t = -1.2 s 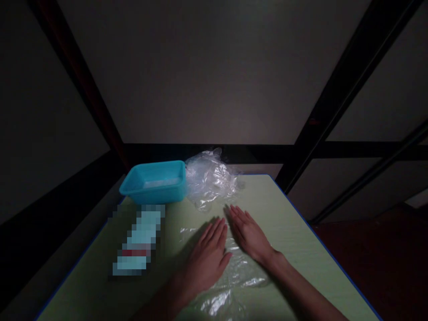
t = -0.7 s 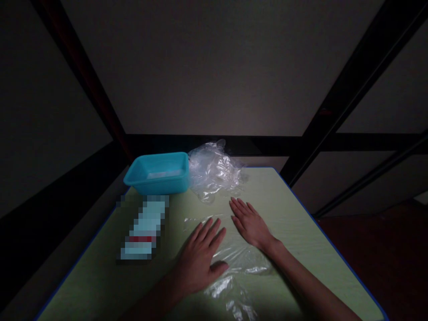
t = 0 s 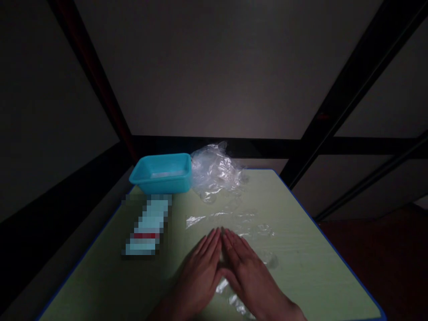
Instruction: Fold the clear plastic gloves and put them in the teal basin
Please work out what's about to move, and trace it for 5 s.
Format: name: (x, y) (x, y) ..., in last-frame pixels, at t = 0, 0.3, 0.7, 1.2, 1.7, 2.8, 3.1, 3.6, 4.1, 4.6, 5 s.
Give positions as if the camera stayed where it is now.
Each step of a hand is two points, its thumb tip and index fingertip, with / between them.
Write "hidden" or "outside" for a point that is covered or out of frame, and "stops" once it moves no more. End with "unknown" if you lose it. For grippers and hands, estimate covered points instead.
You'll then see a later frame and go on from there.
clear plastic glove: (231, 250) (231, 250) (231, 250) (230, 247) (229, 240) stops
left hand: (218, 265)/(225, 237) (208, 269)/(215, 239) (193, 272)/(205, 257) (191, 289)/(203, 262) (192, 269)/(201, 243) (213, 300)/(213, 256) unknown
right hand: (220, 270)/(218, 237) (226, 294)/(225, 243) outside/(240, 301) (257, 295)/(250, 307) (245, 246)/(247, 252) (211, 301)/(215, 252) (227, 284)/(233, 245) (240, 267)/(246, 233) (232, 273)/(231, 236) stops

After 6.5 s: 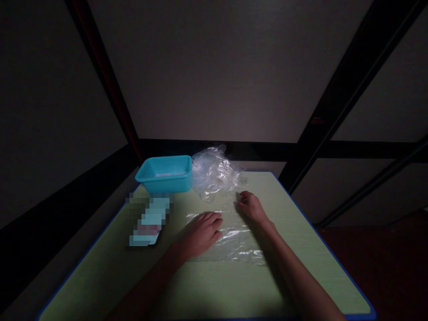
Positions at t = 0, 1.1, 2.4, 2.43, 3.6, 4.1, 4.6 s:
clear plastic glove: (228, 236) (226, 236) (225, 235) (225, 235) (225, 246) stops
left hand: (221, 231)/(225, 223) (207, 227)/(221, 217) (194, 226)/(212, 219) (195, 227)/(213, 220) (213, 255)/(230, 248) (187, 245)/(209, 235) (180, 253)/(207, 241)
right hand: (237, 202)/(237, 196) (243, 212)/(232, 201) (246, 210)/(240, 214) (245, 210)/(240, 214) (242, 214)/(227, 204) (271, 232)/(248, 214) (278, 237)/(258, 220)

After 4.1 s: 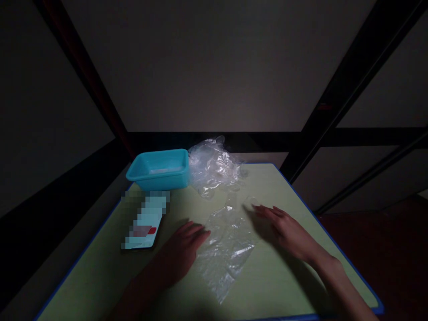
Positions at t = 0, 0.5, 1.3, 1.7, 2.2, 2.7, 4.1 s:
clear plastic glove: (227, 243) (227, 242) (227, 240) (228, 241) (235, 247) stops
left hand: (186, 247)/(210, 234) (180, 255)/(207, 241) (172, 261)/(199, 246) (172, 268)/(199, 257) (209, 303)/(228, 298) (188, 254)/(208, 237) (203, 222)/(215, 209)
right hand: (275, 229)/(250, 210) (282, 233)/(260, 216) (285, 233)/(261, 216) (284, 234)/(259, 217) (272, 221)/(252, 209) (257, 232)/(241, 219) (258, 274)/(240, 257)

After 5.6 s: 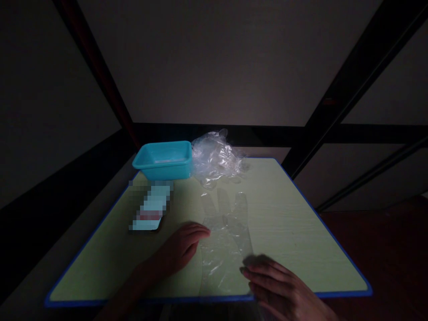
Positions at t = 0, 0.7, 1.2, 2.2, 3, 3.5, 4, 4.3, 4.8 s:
clear plastic glove: (226, 237) (228, 235) (228, 236) (227, 226) (226, 217) stops
left hand: (195, 241)/(212, 238) (208, 259)/(218, 250) (209, 257)/(218, 252) (208, 246)/(218, 250) (208, 222)/(211, 218) (207, 228)/(206, 208) (206, 230)/(207, 208) (206, 233)/(207, 209) (206, 234)/(208, 210)
right hand: (258, 298)/(242, 284) (261, 286)/(250, 278) (256, 268)/(243, 239) (252, 242)/(241, 245) (240, 213)/(245, 220) (242, 222)/(247, 206) (246, 226)/(245, 204) (245, 225)/(243, 207) (239, 269)/(227, 235)

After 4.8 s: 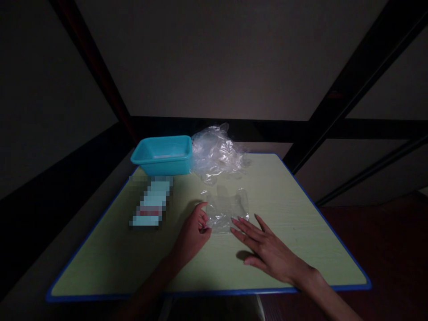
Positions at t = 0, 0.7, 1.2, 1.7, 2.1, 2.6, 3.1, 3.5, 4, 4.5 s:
left hand: (207, 230)/(209, 206) (208, 219)/(213, 211) (199, 229)/(207, 215) (214, 216)/(224, 209) (235, 225)/(234, 203) (235, 228)/(237, 207) (232, 228)/(235, 206) (234, 228)/(235, 206) (231, 222)/(233, 202) (227, 227)/(225, 204)
right hand: (241, 264)/(228, 231) (247, 222)/(240, 207) (247, 224)/(241, 209) (239, 219)/(230, 202) (236, 221)/(232, 200) (241, 216)/(238, 197) (240, 216)/(236, 197) (239, 217)/(235, 198) (240, 216)/(229, 202) (236, 228)/(233, 202)

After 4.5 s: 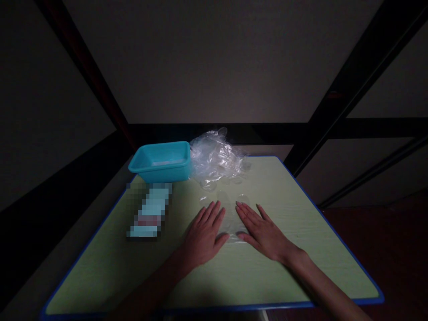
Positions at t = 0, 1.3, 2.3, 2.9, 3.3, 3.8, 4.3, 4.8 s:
clear plastic glove: (227, 220) (226, 221) (226, 222) (227, 222) (227, 222) (227, 222) (226, 220) (235, 235)
left hand: (227, 235)/(226, 211) (202, 269)/(216, 235) (203, 269)/(216, 238) (203, 269)/(216, 238) (201, 268)/(216, 239) (200, 268)/(216, 240) (213, 247)/(220, 233) (202, 228)/(204, 234)
right hand: (237, 236)/(233, 208) (254, 278)/(240, 240) (266, 267)/(250, 244) (269, 262)/(255, 242) (257, 248)/(249, 246) (253, 244)/(244, 245) (249, 239)/(244, 240) (266, 234)/(258, 238)

